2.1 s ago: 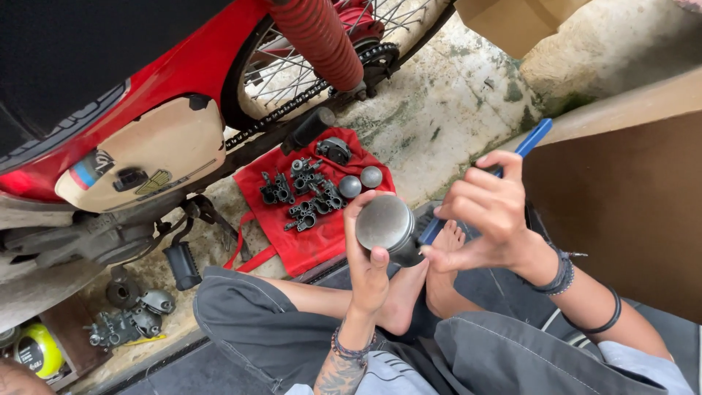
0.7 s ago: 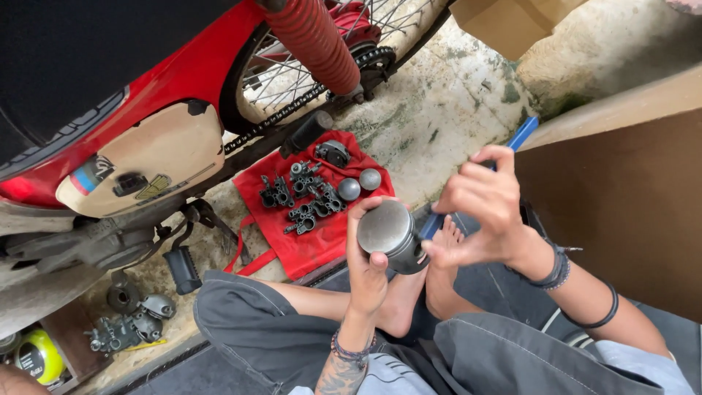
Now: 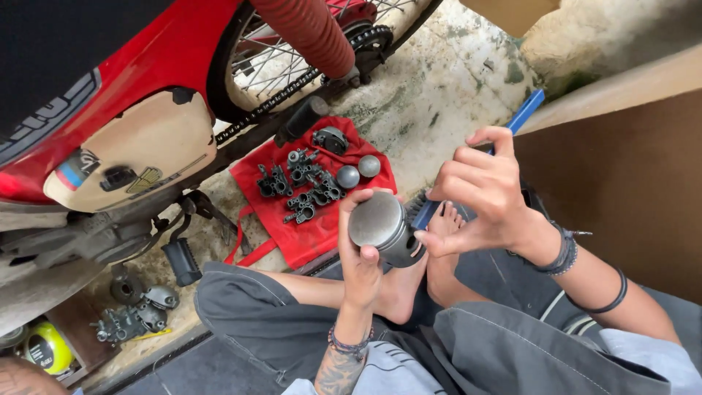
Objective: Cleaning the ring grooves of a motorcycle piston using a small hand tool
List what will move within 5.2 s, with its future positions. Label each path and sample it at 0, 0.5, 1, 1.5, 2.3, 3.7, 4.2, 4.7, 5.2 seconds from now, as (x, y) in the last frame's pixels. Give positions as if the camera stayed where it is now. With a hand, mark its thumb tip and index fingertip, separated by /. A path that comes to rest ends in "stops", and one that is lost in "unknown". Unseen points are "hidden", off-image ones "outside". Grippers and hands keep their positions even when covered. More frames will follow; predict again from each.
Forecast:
silver metal piston: (385, 228) (382, 226) (377, 230) (377, 227) (361, 218) (365, 219) (363, 210) (337, 226) (332, 217)
small blue wire brush: (479, 160) (455, 200) (463, 195) (463, 171) (453, 163) (460, 169) (430, 204) (409, 237) (424, 221)
left hand: (367, 255)/(370, 191) (363, 252)/(370, 192) (359, 257)/(369, 201) (358, 250)/(365, 197) (354, 239)/(349, 193) (362, 238)/(354, 192) (374, 213)/(364, 163) (334, 225)/(330, 181) (357, 224)/(310, 176)
right hand: (414, 233)/(435, 202) (400, 284)/(417, 249) (408, 286)/(421, 246) (411, 244)/(432, 213) (395, 234)/(417, 205) (393, 247)/(415, 212) (386, 239)/(398, 223) (384, 250)/(381, 242) (410, 225)/(401, 213)

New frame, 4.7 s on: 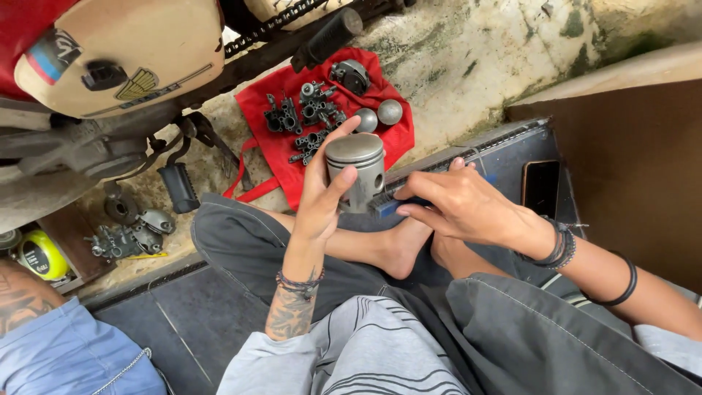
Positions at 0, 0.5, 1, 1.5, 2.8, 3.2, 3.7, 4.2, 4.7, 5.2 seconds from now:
silver metal piston: (356, 170) (355, 158) (371, 168) (385, 149) (407, 164) (402, 159) (437, 185) (415, 177) (419, 182) (420, 175)
small blue wire brush: (435, 194) (457, 178) (481, 146) (482, 153) (500, 162) (498, 162) (542, 142) (510, 171) (540, 141) (516, 167)
left hand: (355, 169)/(354, 117) (382, 171)/(336, 105) (367, 165)/(361, 129) (349, 149)/(373, 125) (386, 155)/(398, 115) (379, 157)/(379, 109) (411, 179)/(431, 141) (396, 186)/(411, 145) (399, 196)/(422, 146) (401, 185)/(433, 154)
right hand: (405, 205)/(402, 195) (439, 181)/(433, 166) (460, 145)/(472, 137) (457, 166)/(462, 151) (430, 223)/(450, 188) (430, 221)/(451, 187) (497, 199)/(510, 153) (435, 242)/(456, 208) (457, 208)/(490, 174) (427, 239)/(456, 204)

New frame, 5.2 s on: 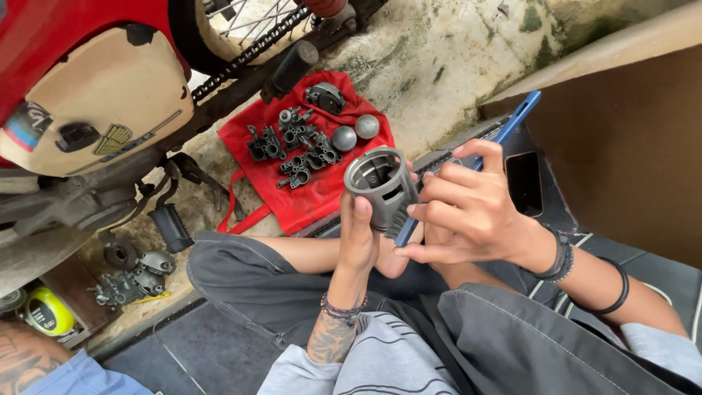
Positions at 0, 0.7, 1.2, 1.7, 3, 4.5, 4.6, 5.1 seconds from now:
silver metal piston: (383, 189) (356, 177) (373, 187) (371, 182) (361, 216) (377, 230) (363, 225) (359, 217)
small blue wire brush: (468, 169) (435, 146) (463, 129) (453, 168) (450, 199) (468, 186) (448, 201) (445, 199)
left hand: (362, 201)/(395, 165) (338, 187)/(367, 155) (353, 195)/(372, 168) (345, 195)/(337, 155) (349, 235)/(358, 168) (363, 244)/(378, 180) (345, 241)/(362, 177) (340, 230)/(355, 172)
right hand: (395, 251)/(419, 212) (374, 231)/(393, 191) (397, 204)/(425, 168) (385, 246)/(406, 212) (393, 275)/(418, 236) (406, 271)/(426, 219) (395, 284)/(411, 236) (391, 275)/(415, 236)

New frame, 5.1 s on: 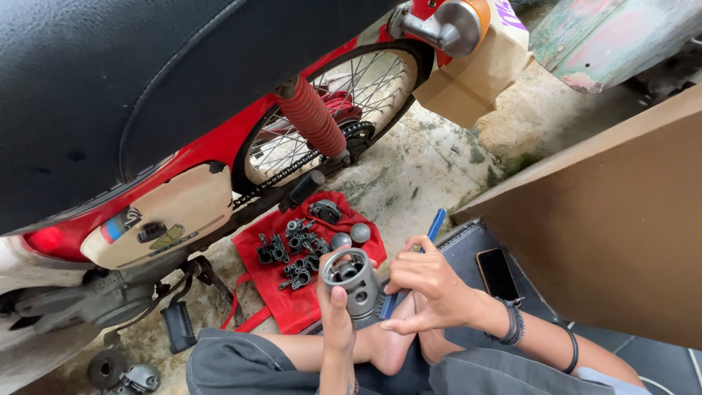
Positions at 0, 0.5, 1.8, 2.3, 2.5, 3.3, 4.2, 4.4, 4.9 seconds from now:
silver metal piston: (353, 283) (356, 283) (355, 264) (353, 281) (351, 275) (345, 282) (361, 282) (358, 280) (366, 280)
small blue wire brush: (414, 264) (416, 262) (405, 291) (413, 273) (408, 290) (410, 290) (424, 283) (419, 292) (438, 267)
left hand: (340, 288)/(349, 252) (347, 286)/(352, 252) (333, 267)/(352, 246) (342, 286)/(345, 250) (345, 290)/(344, 251) (337, 310)/(336, 256) (369, 304)/(352, 253) (358, 298)/(346, 254) (362, 294)/(358, 251)
right hand: (379, 326)/(396, 296) (382, 324)/(397, 293) (385, 297)/(385, 284) (396, 279)/(396, 269) (387, 297)/(388, 284) (392, 296)/(392, 284) (413, 287)/(412, 274) (399, 297)/(396, 284) (422, 273)/(424, 263)

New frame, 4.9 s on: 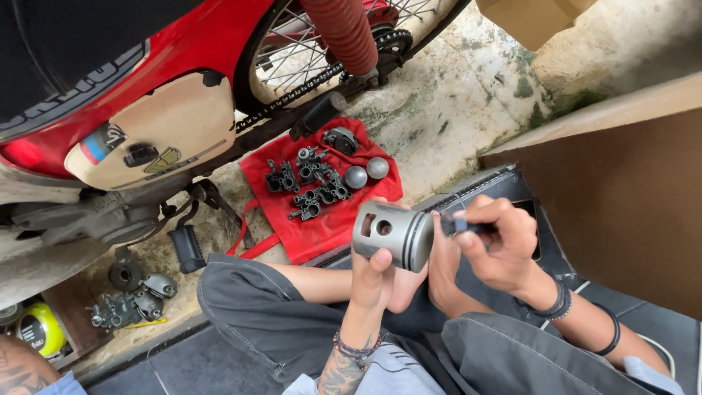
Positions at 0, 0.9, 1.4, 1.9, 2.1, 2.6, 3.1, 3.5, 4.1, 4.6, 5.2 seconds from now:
silver metal piston: (393, 236) (391, 235) (381, 244) (377, 235) (381, 238) (375, 238) (378, 239) (386, 242) (385, 242) (397, 243) (399, 248)
small blue wire brush: (477, 227) (461, 234) (459, 232) (445, 268) (456, 230) (448, 242) (448, 260) (460, 227) (460, 225) (485, 195) (487, 207)
left hand: (389, 255)/(386, 200) (392, 255)/(384, 198) (371, 272)/(374, 208) (374, 254)/(366, 202) (386, 259)/(372, 204) (381, 261)/(366, 204) (379, 258)/(365, 205) (386, 260)/(373, 205) (389, 260)/(372, 204) (413, 261)/(379, 209) (415, 269)/(381, 214)
right hand: (458, 233)/(460, 220) (436, 241)/(438, 226) (439, 237)/(441, 230) (424, 273)/(422, 254) (434, 236)/(437, 224) (425, 254)/(424, 235) (430, 265)/(428, 248) (437, 228)/(442, 220) (433, 231)/(438, 219) (435, 268)/(441, 232) (425, 297)/(449, 258)

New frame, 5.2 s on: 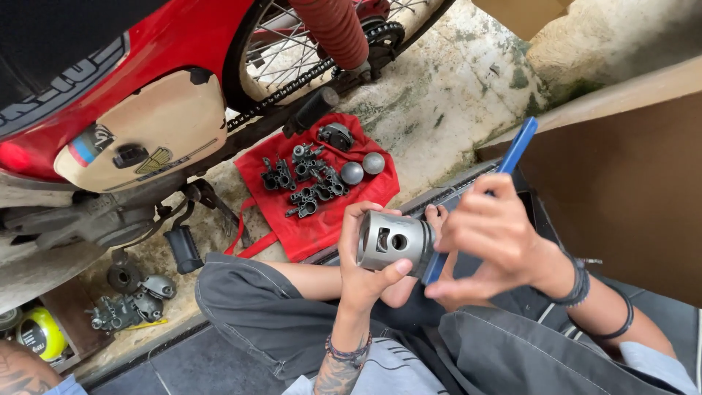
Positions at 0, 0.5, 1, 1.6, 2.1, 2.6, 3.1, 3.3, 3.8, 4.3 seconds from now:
silver metal piston: (394, 244) (373, 230) (378, 214) (373, 215) (387, 227) (395, 230) (391, 227) (397, 228) (387, 234) (390, 232)
small blue wire brush: (480, 201) (456, 184) (458, 222) (460, 216) (471, 214) (475, 218) (482, 213) (480, 228) (486, 221) (481, 229)
left hand: (410, 264)/(376, 210) (340, 218)/(367, 196) (341, 218)/(378, 205) (334, 219)/(367, 201) (376, 246)/(397, 195) (383, 254)/(387, 213) (401, 261)/(366, 215) (413, 259)/(366, 216) (411, 260)/(354, 229) (419, 249)/(358, 227)
right hand: (420, 293)/(443, 253) (434, 205)/(435, 187) (417, 238)/(426, 226) (417, 237)/(427, 220) (435, 244)/(442, 218) (440, 245)/(447, 221) (442, 233)/(452, 212) (435, 253)/(444, 232) (445, 238)/(456, 220) (443, 248)/(451, 226)

